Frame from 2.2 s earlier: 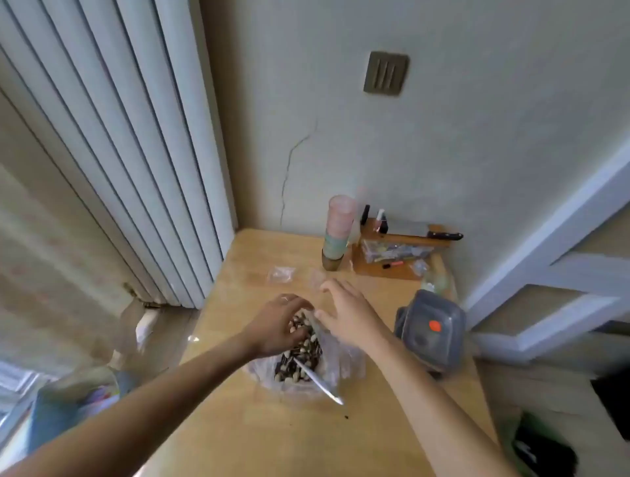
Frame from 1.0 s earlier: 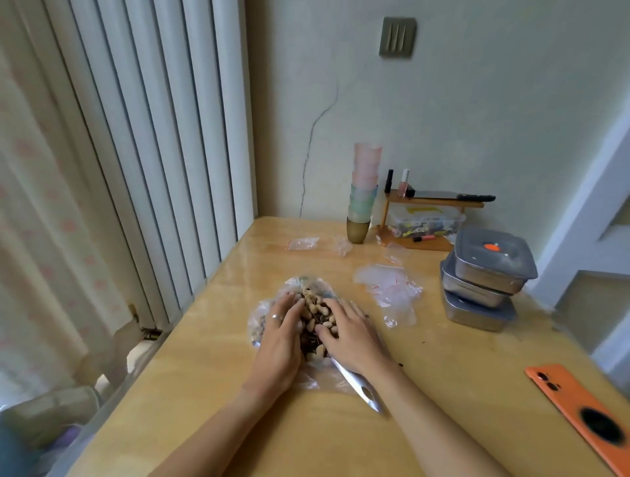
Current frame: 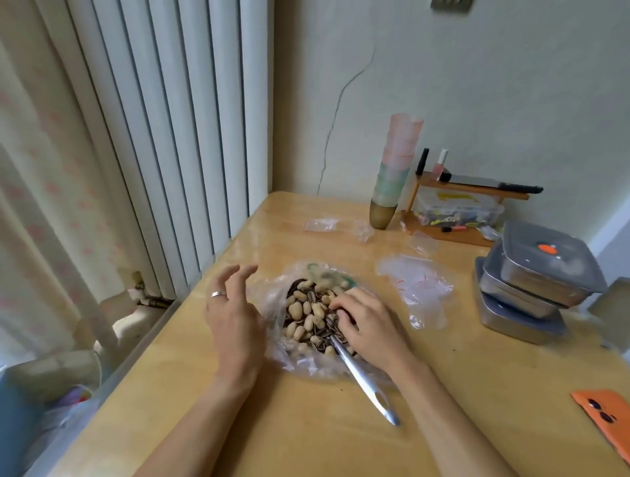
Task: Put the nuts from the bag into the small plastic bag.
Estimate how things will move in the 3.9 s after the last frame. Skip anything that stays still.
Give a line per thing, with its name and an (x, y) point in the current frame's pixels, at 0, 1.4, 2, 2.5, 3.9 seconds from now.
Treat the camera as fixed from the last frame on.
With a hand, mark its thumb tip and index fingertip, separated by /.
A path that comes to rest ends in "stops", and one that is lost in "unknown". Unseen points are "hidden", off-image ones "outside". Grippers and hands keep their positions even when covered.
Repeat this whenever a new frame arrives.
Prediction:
small clear zip bag: (426, 312) (410, 299) (342, 305) (330, 316) (316, 310)
large plastic bag of nuts: (315, 321) (332, 321) stops
left hand: (240, 321)/(252, 270) (312, 319)/(324, 302) (317, 312)/(317, 271) (314, 312)/(312, 325) (314, 307)/(315, 318)
right hand: (342, 309)/(331, 305) (423, 309)/(420, 309) (360, 299)/(357, 311) (345, 310)/(331, 293) (325, 316)/(322, 318)

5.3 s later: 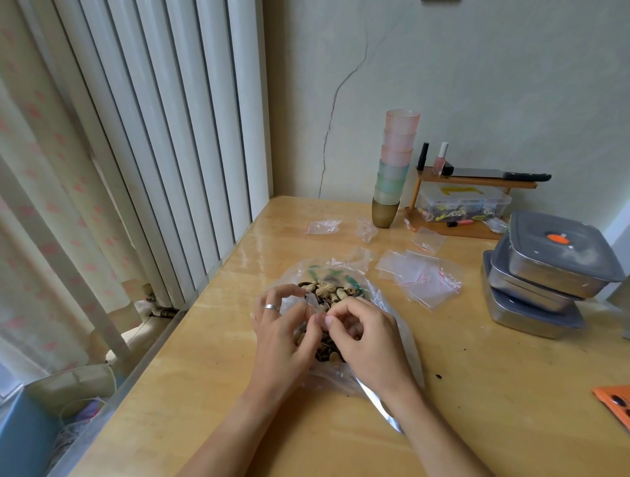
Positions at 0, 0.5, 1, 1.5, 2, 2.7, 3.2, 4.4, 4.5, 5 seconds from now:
small clear zip bag: (312, 313) (311, 311) (320, 316) (321, 316) (328, 319) (319, 325) (337, 317) (320, 309) (323, 312) (313, 311)
left hand: (315, 313)/(320, 326) (315, 313)/(321, 325) (318, 327)/(310, 338) (317, 321)/(310, 333) (347, 348)/(334, 286) (320, 328)/(316, 319) (347, 324)/(343, 293) (337, 316)/(318, 305) (333, 315)/(318, 304) (312, 324)/(299, 310)
right hand: (330, 317)/(331, 326) (329, 317)/(330, 326) (350, 316)/(352, 319) (350, 315)/(342, 313) (346, 316)/(330, 317) (325, 331)/(318, 330) (339, 317)/(338, 329) (339, 311)/(325, 305) (341, 306)/(335, 313) (344, 320)/(361, 336)

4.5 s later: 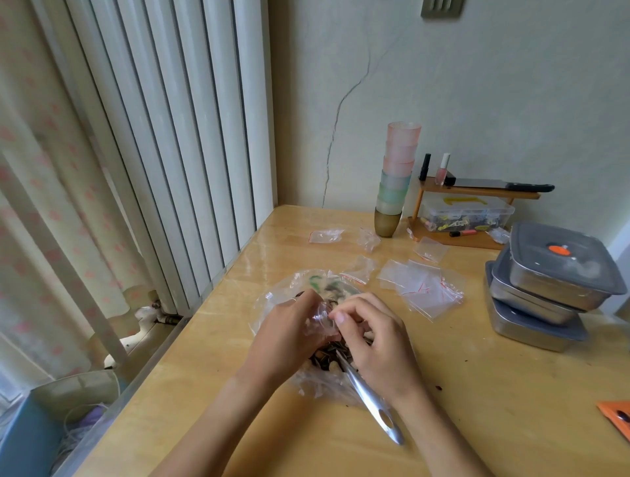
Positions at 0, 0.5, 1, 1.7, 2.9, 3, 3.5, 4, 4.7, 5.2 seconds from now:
metal spoon: (363, 390) (363, 390) (356, 371) (349, 287) (346, 296) (349, 298) (380, 303) (390, 305) (408, 294) (394, 281)
small clear zip bag: (323, 321) (314, 319) (310, 320) (293, 307) (306, 315) (306, 316) (304, 312) (304, 308) (306, 310) (317, 304)
left hand: (333, 324)/(317, 313) (312, 333)/(300, 319) (311, 330)/(300, 324) (304, 316)/(291, 307) (304, 325)/(296, 318) (303, 324)/(294, 319) (309, 325)/(295, 321) (302, 323)/(295, 315) (307, 322)/(298, 304) (333, 324)/(312, 301)
right hand: (340, 315)/(334, 322) (344, 330)/(360, 345) (366, 368)/(374, 340) (372, 245)/(366, 271) (362, 263)/(359, 285) (365, 264)/(360, 291) (397, 274)/(381, 291) (405, 280)/(386, 296) (435, 261)/(410, 281) (416, 239)/(396, 265)

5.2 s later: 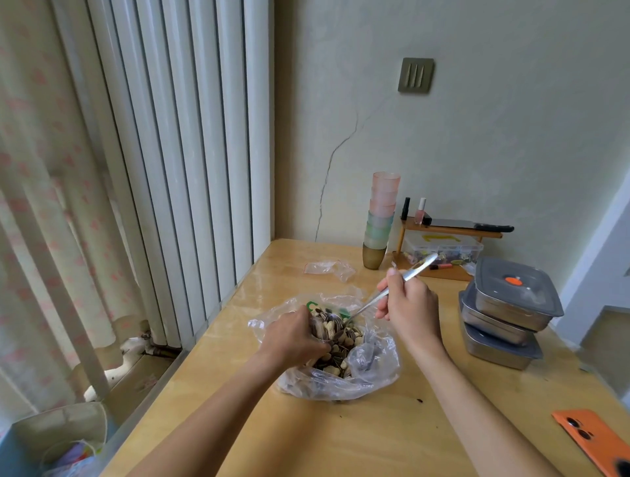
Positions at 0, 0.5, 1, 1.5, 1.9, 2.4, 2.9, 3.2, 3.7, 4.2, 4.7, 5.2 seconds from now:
metal spoon: (377, 297) (347, 275) (335, 271) (331, 274) (326, 278) (347, 293) (340, 311) (337, 317) (367, 315) (382, 296) (336, 292) (330, 290)
small clear zip bag: (314, 327) (320, 324) (316, 321) (316, 317) (312, 321) (299, 321) (291, 323) (288, 325) (290, 325) (304, 333) (315, 329) (312, 324)
left hand: (328, 344)/(310, 324) (344, 332)/(318, 320) (341, 325)/(311, 322) (345, 321)/(312, 317) (341, 323)/(312, 318) (325, 323)/(299, 318) (317, 319)/(293, 319) (314, 320)/(291, 320) (313, 320)/(293, 320) (318, 344)/(308, 327) (344, 339)/(314, 318) (335, 332)/(315, 319)
right hand: (396, 270)/(380, 291) (343, 241)/(348, 264) (327, 242)/(331, 253) (322, 243)/(331, 253) (315, 257)/(327, 261) (343, 257)/(351, 279) (335, 278)/(342, 301) (335, 284)/(340, 309) (387, 283)/(376, 306) (410, 264)/(396, 286) (330, 265)/(333, 273) (325, 265)/(332, 270)

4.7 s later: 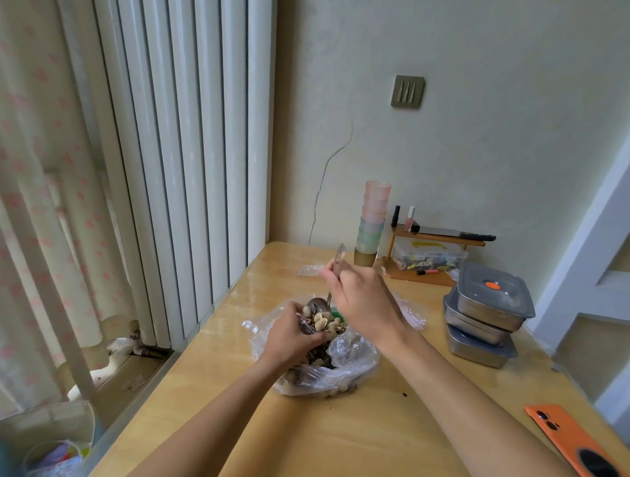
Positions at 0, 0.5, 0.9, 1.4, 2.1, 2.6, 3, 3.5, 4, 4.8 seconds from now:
metal spoon: (331, 289) (325, 287) (319, 286) (317, 292) (356, 301) (363, 329) (377, 323) stops
left hand: (336, 335)/(307, 316) (327, 329)/(309, 317) (331, 323)/(306, 305) (332, 321)/(302, 299) (325, 316)/(300, 296) (333, 331)/(311, 297) (338, 344)/(322, 292) (326, 343)/(313, 293) (322, 328)/(298, 287) (307, 323)/(303, 314)
right hand: (326, 265)/(328, 273) (321, 264)/(327, 269) (317, 259)/(324, 265) (318, 264)/(324, 270) (378, 267)/(368, 289) (343, 318)/(349, 344) (315, 319)/(323, 325) (319, 330)/(319, 320) (308, 325)/(318, 325) (312, 330)/(313, 326)

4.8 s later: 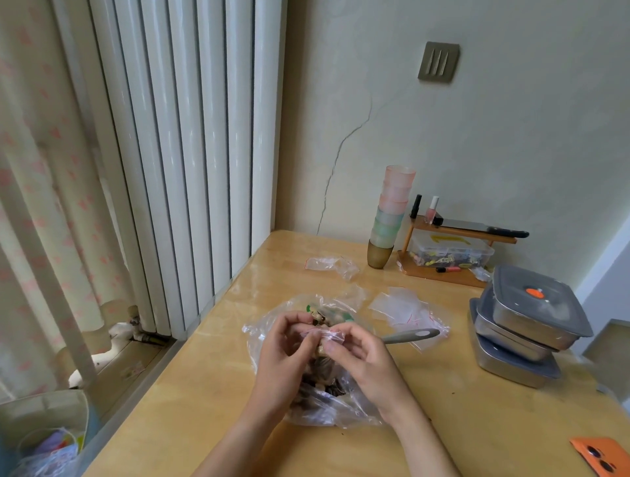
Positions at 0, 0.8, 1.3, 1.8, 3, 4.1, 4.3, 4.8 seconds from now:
small clear zip bag: (320, 345) (322, 352) (323, 350) (323, 356) (330, 355) (329, 358) (332, 355) (329, 363)
left hand: (317, 333)/(313, 322) (283, 315)/(308, 321) (308, 327)/(313, 317) (325, 339)/(325, 343) (327, 338)/(326, 342) (328, 337)/(324, 345) stops
right hand: (323, 343)/(324, 337) (337, 336)/(341, 337) (336, 337)/(338, 336) (333, 344)/(334, 341) (340, 334)/(339, 340) (335, 337)/(335, 344) (342, 332)/(341, 337) (336, 338)/(335, 344)

